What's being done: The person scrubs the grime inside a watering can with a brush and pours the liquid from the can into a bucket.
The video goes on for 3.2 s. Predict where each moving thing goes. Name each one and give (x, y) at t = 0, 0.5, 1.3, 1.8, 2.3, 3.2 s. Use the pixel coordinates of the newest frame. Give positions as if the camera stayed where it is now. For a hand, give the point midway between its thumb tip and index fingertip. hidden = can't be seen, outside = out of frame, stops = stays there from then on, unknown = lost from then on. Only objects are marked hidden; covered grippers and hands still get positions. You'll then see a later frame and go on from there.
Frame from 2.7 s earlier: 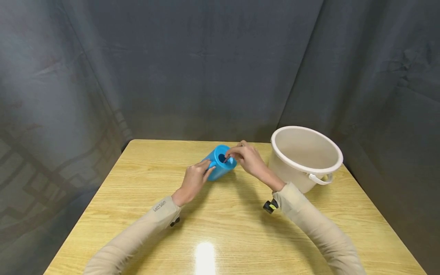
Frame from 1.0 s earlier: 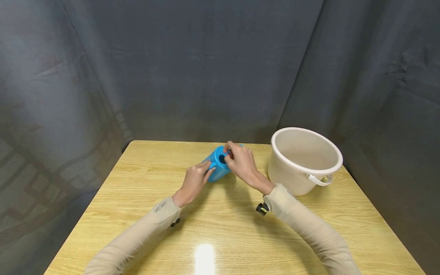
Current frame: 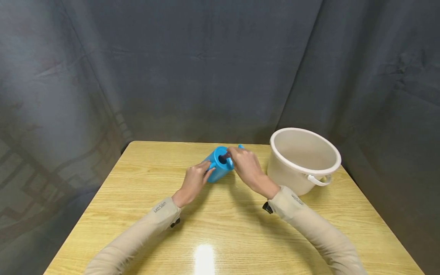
right hand: (232, 154) (229, 157) (225, 158) (230, 157) (229, 156) (222, 156)

